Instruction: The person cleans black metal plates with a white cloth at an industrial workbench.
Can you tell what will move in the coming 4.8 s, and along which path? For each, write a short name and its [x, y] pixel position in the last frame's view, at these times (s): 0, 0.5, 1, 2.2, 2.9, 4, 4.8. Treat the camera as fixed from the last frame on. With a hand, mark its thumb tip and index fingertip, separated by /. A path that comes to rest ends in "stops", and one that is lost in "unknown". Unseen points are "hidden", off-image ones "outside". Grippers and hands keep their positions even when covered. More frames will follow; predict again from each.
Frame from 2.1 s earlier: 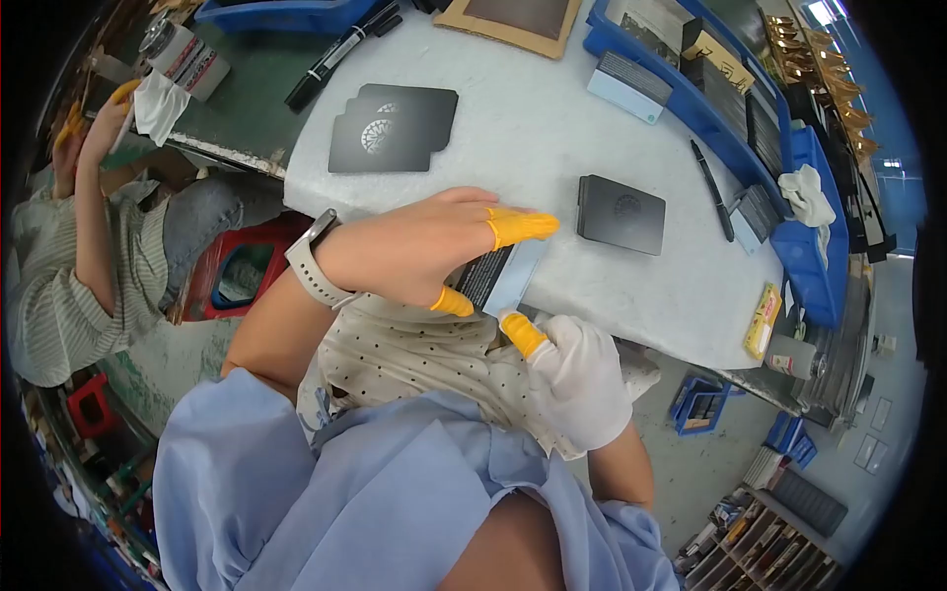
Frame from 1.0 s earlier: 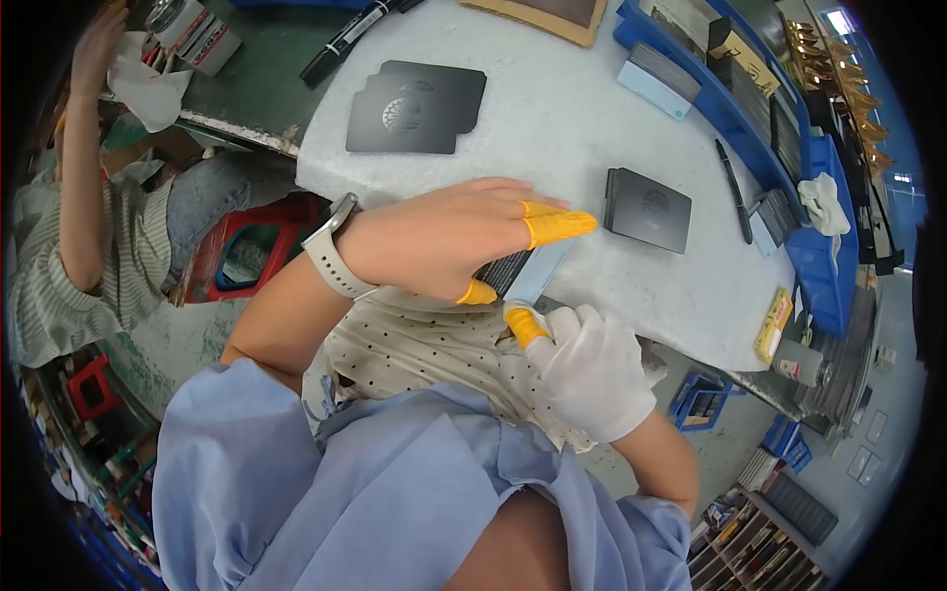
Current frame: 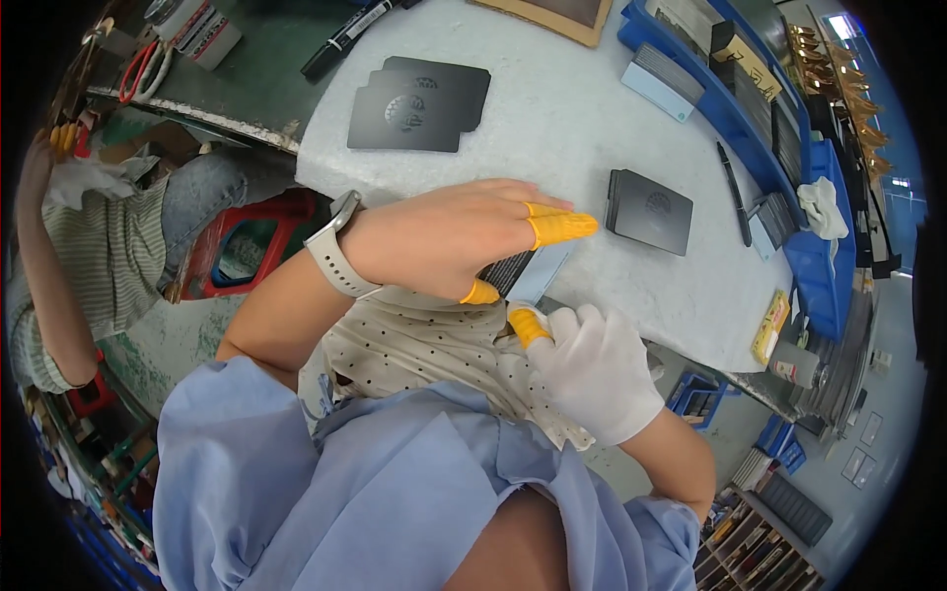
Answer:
black and light-blue metal card: [527, 264] [525, 270] [538, 290] [542, 283] stops
left hand: [479, 270]/[575, 219] [481, 280]/[573, 219] [511, 305]/[589, 235] [533, 297]/[566, 232] [534, 304]/[562, 235] [533, 288]/[564, 241] [535, 289]/[554, 248]
right hand: [534, 347]/[523, 312] [561, 359]/[564, 344] [551, 371]/[548, 334] [566, 319]/[564, 268] [563, 337]/[562, 292] [564, 290]/[565, 248] [568, 301]/[572, 257]

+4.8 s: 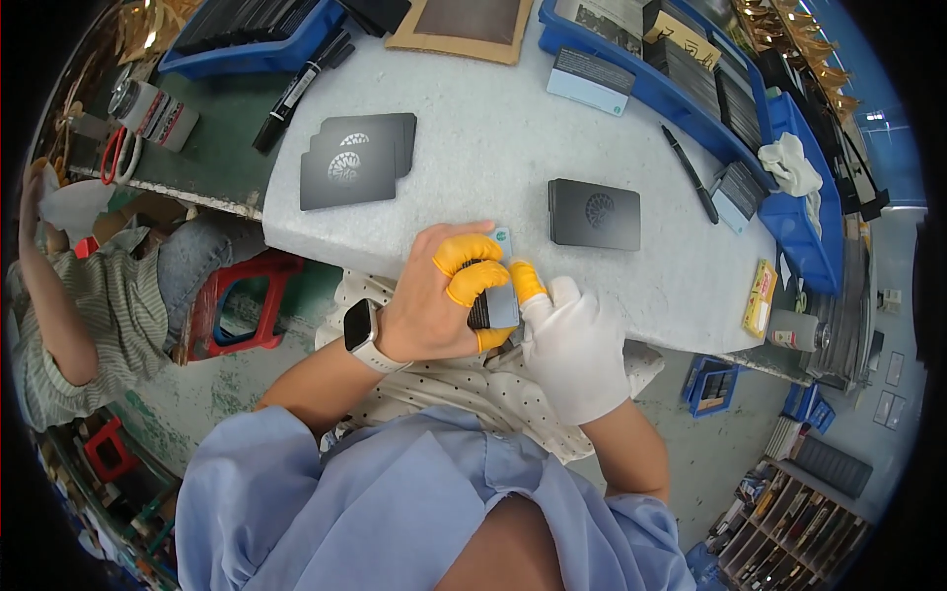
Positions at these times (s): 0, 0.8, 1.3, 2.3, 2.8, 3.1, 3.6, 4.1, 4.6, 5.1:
black and light-blue metal card: [496, 297] [498, 285] [469, 250] [469, 250] [469, 250] [469, 250] [469, 250] [489, 265] stops
white wiping cloth: hidden [554, 390] [533, 408] [561, 409] [559, 382] [572, 401] [582, 399] [723, 418] [786, 403] [784, 390]
left hand: [494, 306]/[497, 267] [492, 297]/[494, 255] [509, 338]/[526, 273] [551, 377]/[550, 353] [546, 351]/[538, 330] [542, 322]/[531, 304] [530, 361]/[532, 333] [476, 304]/[468, 201] [472, 294]/[466, 197] [474, 291]/[463, 198]
right hand: [529, 312]/[525, 270] [551, 378]/[539, 344] [581, 382]/[549, 345] [607, 363]/[579, 357] [568, 379]/[545, 367] [608, 401]/[597, 359] [631, 415]/[640, 417] [780, 393]/[798, 379] [820, 355]/[823, 339] [820, 350]/[822, 335]

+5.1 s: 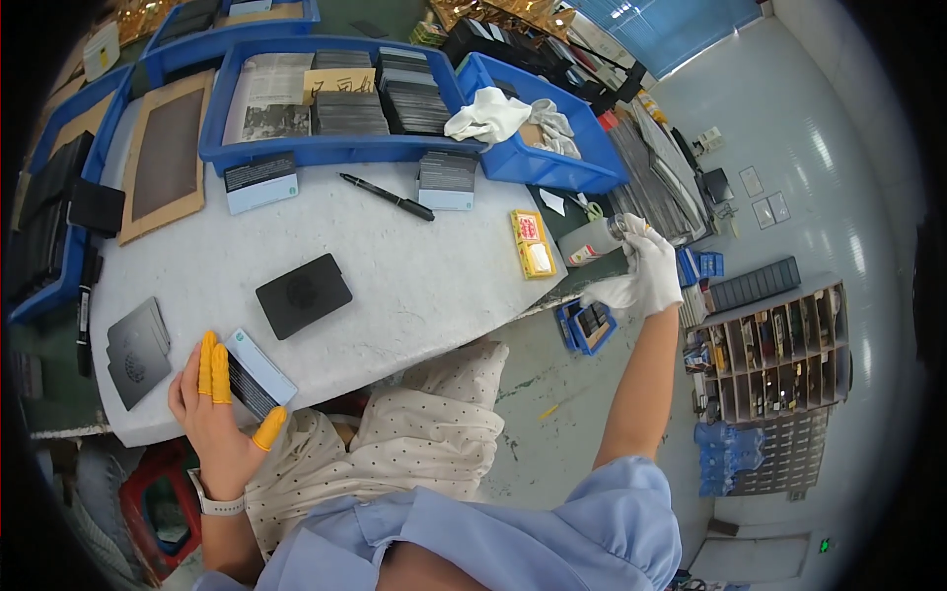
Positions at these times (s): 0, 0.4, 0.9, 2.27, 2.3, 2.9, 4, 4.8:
black and light-blue metal card: [253, 375] [256, 375] [252, 373] [271, 380] [271, 379] [273, 378] hidden [272, 379]
white wiping cloth: [616, 285] [567, 318] [556, 304] [297, 394] [297, 409] [317, 427] [320, 421] [311, 418]
left hand: [264, 400]/[208, 338] [280, 406]/[204, 335] [274, 405]/[206, 337] [255, 406]/[255, 328] stops
right hand: [625, 230]/[620, 217] [563, 258]/[555, 239] [544, 254]/[544, 252] [320, 422]/[289, 399] [319, 428]/[292, 407] [332, 439]/[324, 427] [344, 438]/[306, 421] [332, 435]/[315, 415]

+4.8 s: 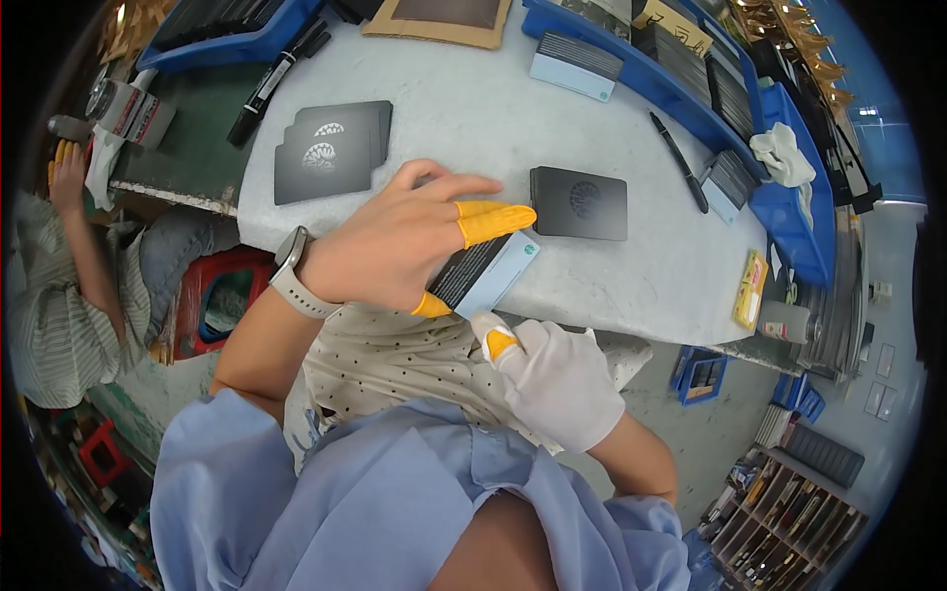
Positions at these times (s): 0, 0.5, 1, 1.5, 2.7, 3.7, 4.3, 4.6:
black and light-blue metal card: [484, 270] [485, 269] [481, 271] [485, 291] [480, 284] stops
white wiping cloth: [490, 329] [498, 311] [536, 273] [533, 298] [518, 253] [501, 255] stops
left hand: [444, 288]/[506, 219] [446, 281]/[508, 215] [450, 296]/[504, 212] [466, 332]/[477, 232] [464, 313]/[452, 268] [454, 314]/[457, 268] stops
right hand: [499, 359]/[496, 330] [510, 340]/[506, 304] [527, 318]/[525, 275] [536, 335]/[528, 289] [520, 307]/[511, 242] [507, 304]/[495, 242] [513, 304]/[508, 243] [506, 291]/[504, 245]

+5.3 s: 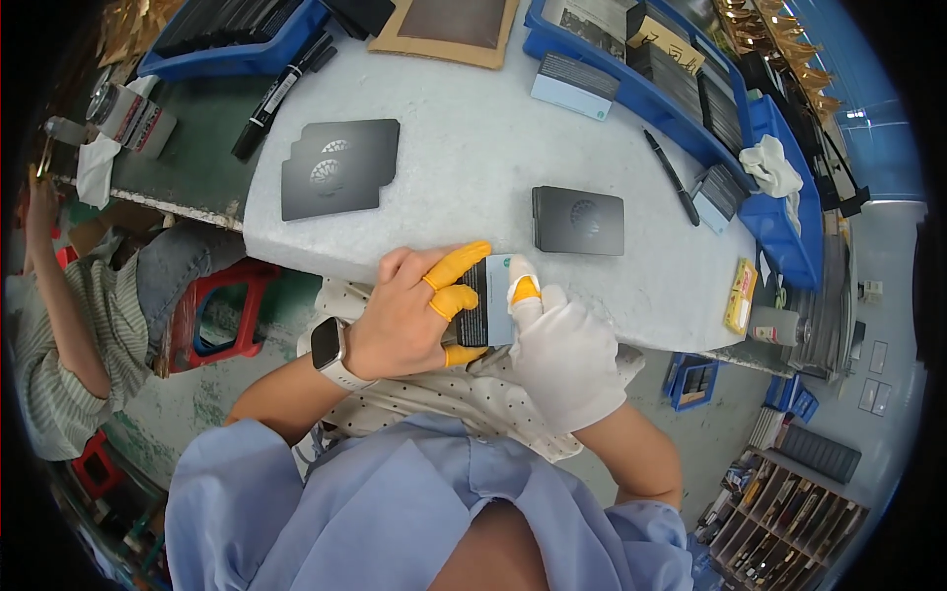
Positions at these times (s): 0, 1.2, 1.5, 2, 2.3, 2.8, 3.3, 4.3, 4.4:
black and light-blue metal card: [485, 301] [484, 305] [485, 306] [493, 315] [521, 346] [538, 385] [553, 408] [603, 347] [594, 340]
white wiping cloth: [522, 273] [514, 275] [514, 323] [574, 386] [571, 362] [632, 352] [608, 354] [668, 383] [659, 375]
left hand: [462, 328]/[460, 288] [459, 333]/[460, 290] [459, 333]/[458, 289] [468, 349]/[465, 299] [497, 380]/[496, 336] [509, 413]/[518, 374] [511, 431]/[548, 387] [558, 413]/[569, 322] [555, 409]/[562, 303]
right hand: [527, 319]/[518, 258] [522, 312]/[513, 255] [517, 355]/[513, 307] [554, 385]/[552, 358] [533, 353]/[569, 312] [605, 329]/[632, 304] [577, 347]/[583, 321] [652, 353]/[676, 340] [622, 352]/[647, 332]

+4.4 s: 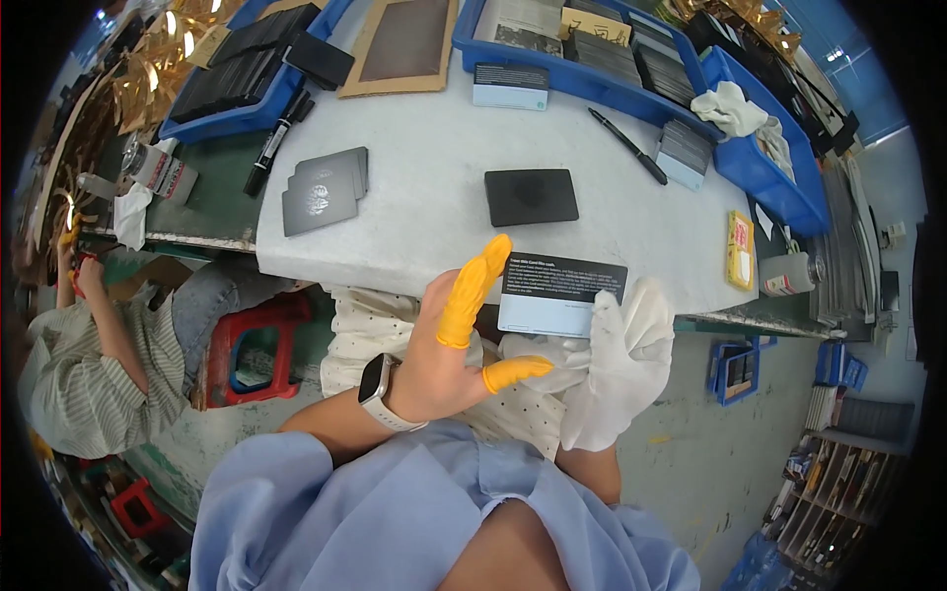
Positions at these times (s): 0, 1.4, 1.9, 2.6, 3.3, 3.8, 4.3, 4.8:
black and light-blue metal card: [561, 295] [390, 31] [382, 4] outside outside [448, 34] [415, 220] [566, 244]
white wiping cloth: [638, 321] [431, 58] [424, 41] [434, 27] [438, 24] [481, 70] [528, 139] [669, 235]
left hand: [528, 364]/[489, 244] [390, 129]/[377, 92] [385, 119]/[372, 107] [385, 121]/[371, 95] [383, 121]/[372, 104] [370, 135]/[362, 83] [211, 135]/[396, 15] [543, 357]/[443, 208]
right hand: [589, 300]/[618, 281] outside outside outside outside [432, 5]/outside [444, 167]/[484, 117] [611, 201]/[645, 178]

